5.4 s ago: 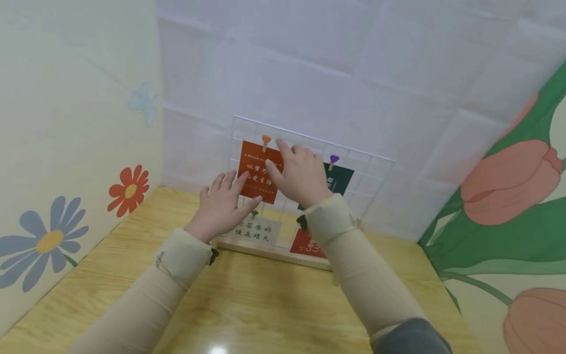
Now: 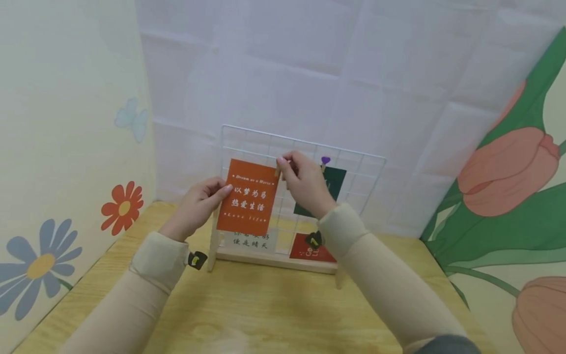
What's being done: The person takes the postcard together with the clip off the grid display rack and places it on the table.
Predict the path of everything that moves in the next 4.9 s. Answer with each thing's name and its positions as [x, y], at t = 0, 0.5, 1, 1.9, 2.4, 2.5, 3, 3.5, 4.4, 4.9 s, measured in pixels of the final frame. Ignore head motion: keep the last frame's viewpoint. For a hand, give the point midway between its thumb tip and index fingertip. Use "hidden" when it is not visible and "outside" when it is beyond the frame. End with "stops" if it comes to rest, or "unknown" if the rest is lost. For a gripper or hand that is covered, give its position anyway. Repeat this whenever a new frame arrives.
orange postcard: [249, 198] [249, 214] [246, 230] [223, 274] [218, 297] [218, 301] [220, 310] [222, 318] [224, 323] [224, 325]
orange heart clip: [279, 169] [283, 198] [292, 225] [299, 272] [301, 294] [303, 298] hidden hidden hidden hidden
left hand: [223, 192] [227, 206] [226, 220] [212, 259] [210, 278] [210, 282] [211, 290] [211, 298] [207, 309] [207, 309]
right hand: [268, 165] [272, 194] [280, 223] [285, 269] [286, 290] [288, 294] [294, 314] [299, 325] [299, 335] [300, 335]

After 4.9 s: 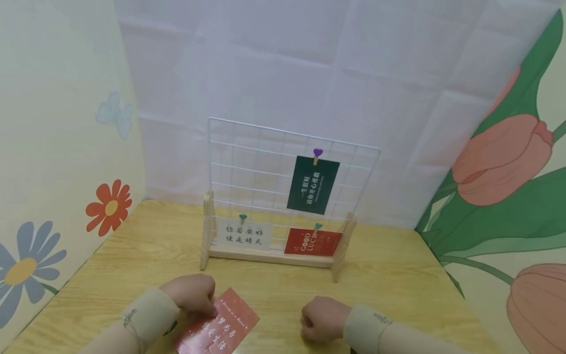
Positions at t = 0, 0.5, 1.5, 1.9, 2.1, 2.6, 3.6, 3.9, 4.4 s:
left hand: [201, 311] [206, 301] [240, 261] [256, 242] [263, 233] [272, 219] [281, 203] [284, 202] [284, 199]
right hand: [297, 333] [295, 325] [287, 266] [287, 241] [289, 224] [300, 189] [309, 155] stops

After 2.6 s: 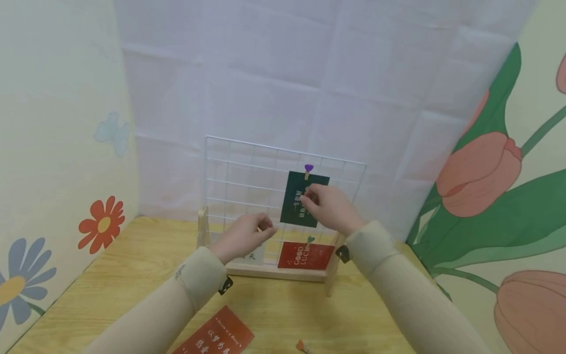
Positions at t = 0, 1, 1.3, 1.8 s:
left hand: [266, 231] [274, 215] [277, 215] [277, 211]
right hand: [292, 201] [300, 168] stops

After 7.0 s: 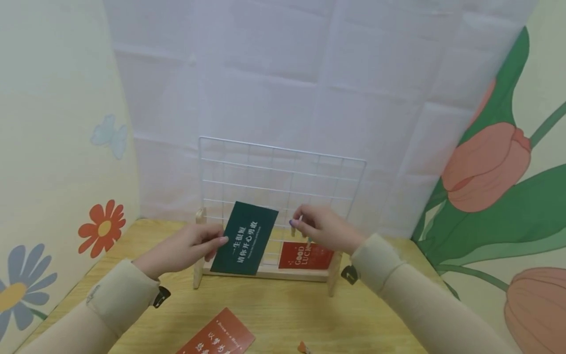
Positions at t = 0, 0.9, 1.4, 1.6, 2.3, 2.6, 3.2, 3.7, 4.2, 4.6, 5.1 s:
dark green postcard: [245, 239] [230, 278] [225, 299] [221, 306] [221, 323] [220, 326] [223, 330] [224, 331] [225, 335] stops
purple heart clip: [293, 226] [294, 263] [292, 280] [292, 290] [290, 326] [290, 330] [289, 339] hidden hidden hidden [291, 351]
left hand: [213, 247] [203, 279] [200, 294] [199, 300] [201, 315] [202, 316] [201, 320] [201, 323] [200, 329] [202, 327] [209, 281]
right hand: [282, 227] [282, 264] [280, 283] [280, 292] [280, 326] [281, 331] [281, 340] [283, 346] [283, 349] [282, 349] [270, 317]

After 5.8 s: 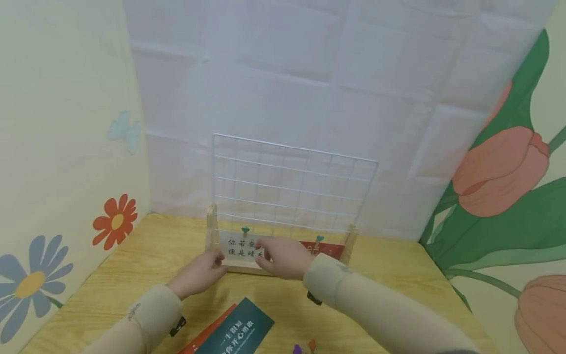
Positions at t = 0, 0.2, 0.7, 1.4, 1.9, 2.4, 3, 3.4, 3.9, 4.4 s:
left hand: [217, 263] [218, 260] [220, 255] [226, 256] [234, 258] [227, 251] [225, 251] [225, 252] [225, 256] [221, 259]
right hand: [246, 256] [244, 250] [237, 247] [240, 248] [244, 254] [239, 246] [237, 237] [236, 230] stops

